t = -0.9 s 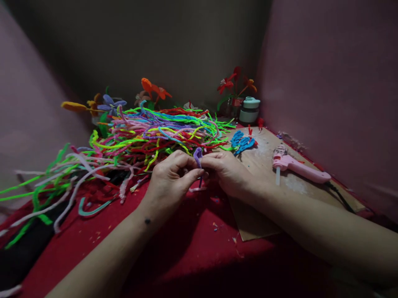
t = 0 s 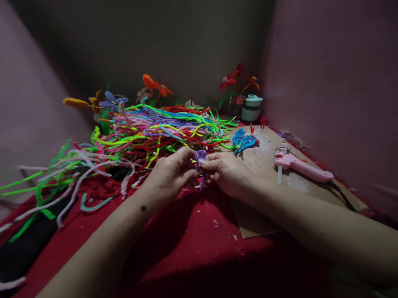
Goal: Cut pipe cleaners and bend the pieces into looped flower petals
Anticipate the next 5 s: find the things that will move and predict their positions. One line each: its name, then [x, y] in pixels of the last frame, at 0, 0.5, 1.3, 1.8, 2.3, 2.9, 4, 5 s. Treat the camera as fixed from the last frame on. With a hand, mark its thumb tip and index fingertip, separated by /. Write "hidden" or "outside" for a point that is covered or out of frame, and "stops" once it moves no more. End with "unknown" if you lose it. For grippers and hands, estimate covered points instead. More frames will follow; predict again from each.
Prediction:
purple pipe cleaner petal: [200, 158] [200, 163] [202, 157] [204, 157] [202, 154] [192, 148] [196, 152] [199, 162]
left hand: [202, 173]/[201, 165] [205, 174]/[201, 163] [202, 168]/[199, 169] [203, 174]/[198, 180] [202, 168]/[201, 176] [192, 159]/[189, 162] [197, 164]/[198, 163] [194, 171]/[192, 176]
right hand: [195, 162]/[204, 168] [197, 167]/[201, 171] [199, 156]/[200, 160] [196, 156]/[204, 164] [195, 157]/[201, 163] [192, 161]/[198, 159] [194, 162]/[196, 163] [197, 154]/[202, 159]

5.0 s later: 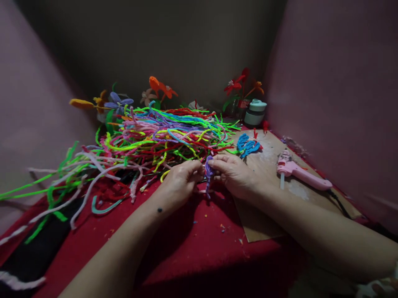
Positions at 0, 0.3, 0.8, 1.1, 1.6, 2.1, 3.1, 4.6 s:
purple pipe cleaner petal: [208, 169] [208, 168] [207, 167] [207, 168] [210, 166] [203, 162] [204, 169] [202, 173]
left hand: [202, 177]/[201, 183] [202, 177]/[199, 184] [211, 178]/[207, 185] [210, 179]/[206, 186] [210, 177]/[207, 183] [207, 170]/[201, 168] [202, 167]/[200, 169] [207, 168]/[199, 175]
right hand: [207, 162]/[211, 167] [208, 162]/[212, 166] [206, 163]/[210, 166] [207, 164]/[211, 167] [208, 161]/[212, 163] [204, 167]/[209, 172] [200, 175]/[208, 183] [206, 177]/[206, 180]

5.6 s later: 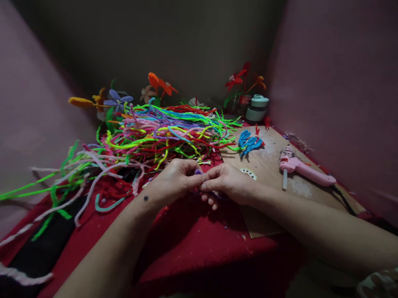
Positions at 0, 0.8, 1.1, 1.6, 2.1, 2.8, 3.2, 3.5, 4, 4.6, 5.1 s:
purple pipe cleaner petal: [199, 173] [204, 171] [203, 171] [204, 165] [206, 162] [203, 160] [207, 164] [205, 167] [208, 157] [213, 153] [217, 154]
left hand: [212, 178]/[201, 184] [207, 163]/[202, 169] [206, 163]/[201, 168] [203, 157]/[200, 166] [207, 173]/[202, 178] [207, 164]/[207, 163] [206, 165]/[209, 168] [203, 161]/[204, 162] [205, 159]/[201, 160] [191, 153]/[192, 160] [213, 170]/[211, 176]
right hand: [200, 189]/[201, 191] [201, 180]/[205, 183] [202, 178]/[200, 184] [201, 174]/[201, 179] [208, 163]/[206, 169] [203, 168]/[205, 174] [202, 170]/[207, 180] [202, 174]/[207, 181] [206, 165]/[213, 172] [210, 156]/[217, 163] [210, 157]/[211, 162]

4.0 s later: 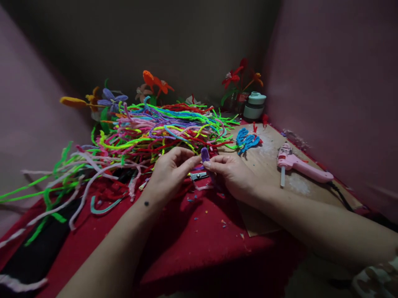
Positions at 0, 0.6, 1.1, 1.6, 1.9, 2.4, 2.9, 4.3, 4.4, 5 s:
purple pipe cleaner petal: [205, 156] [210, 152] [214, 153] [215, 153] [214, 154] [213, 156] [214, 155] [206, 157] [207, 158] [210, 161]
left hand: [201, 159]/[198, 159] [188, 153]/[189, 160] [210, 169]/[209, 176] [212, 172]/[208, 178] [209, 171]/[207, 179] [208, 175]/[208, 174] [207, 178]/[212, 175] [209, 165]/[203, 164] [208, 166]/[204, 166] [203, 169]/[206, 169]
right hand: [203, 164]/[210, 172] [208, 156]/[214, 162] [207, 156]/[209, 161] [208, 156]/[209, 158] [206, 159]/[210, 162] [204, 160]/[208, 165] [207, 159]/[209, 164] [205, 166]/[208, 169] [206, 167]/[207, 169] [210, 170]/[210, 167]

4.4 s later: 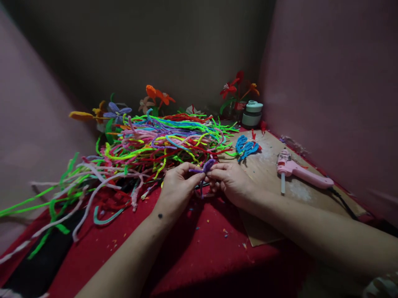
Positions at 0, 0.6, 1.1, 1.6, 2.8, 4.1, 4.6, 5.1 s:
purple pipe cleaner petal: [207, 166] [210, 169] [208, 167] [205, 166] [201, 181] [208, 163] [211, 166] [210, 167]
right hand: [206, 175]/[207, 177] [210, 178]/[211, 175] [210, 179]/[213, 179] [202, 173]/[211, 177] [202, 186]/[207, 193] [207, 169]/[214, 174] [206, 173]/[208, 174] [204, 170]/[206, 173]

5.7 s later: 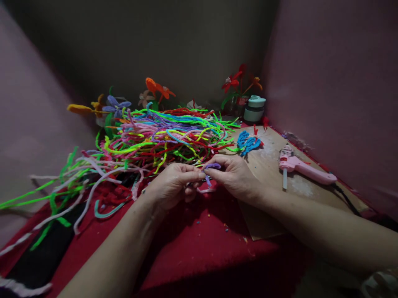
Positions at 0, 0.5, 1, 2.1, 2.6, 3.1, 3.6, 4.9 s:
purple pipe cleaner petal: [211, 167] [214, 164] [205, 169] [220, 160] [206, 148] [262, 128] [258, 139] hidden
left hand: [208, 176]/[197, 184] [201, 174]/[200, 179] [197, 157]/[207, 177] [200, 176]/[200, 181] [198, 161]/[197, 166] [247, 134]/[241, 141] [202, 123]/[202, 126] [194, 136]/[182, 148]
right hand: [207, 170]/[203, 173] [206, 168]/[207, 175] [206, 168]/[204, 172] [207, 166]/[214, 170] [208, 158]/[212, 167] [201, 237]/[207, 236] [197, 235]/[216, 229] [207, 161]/[199, 161]

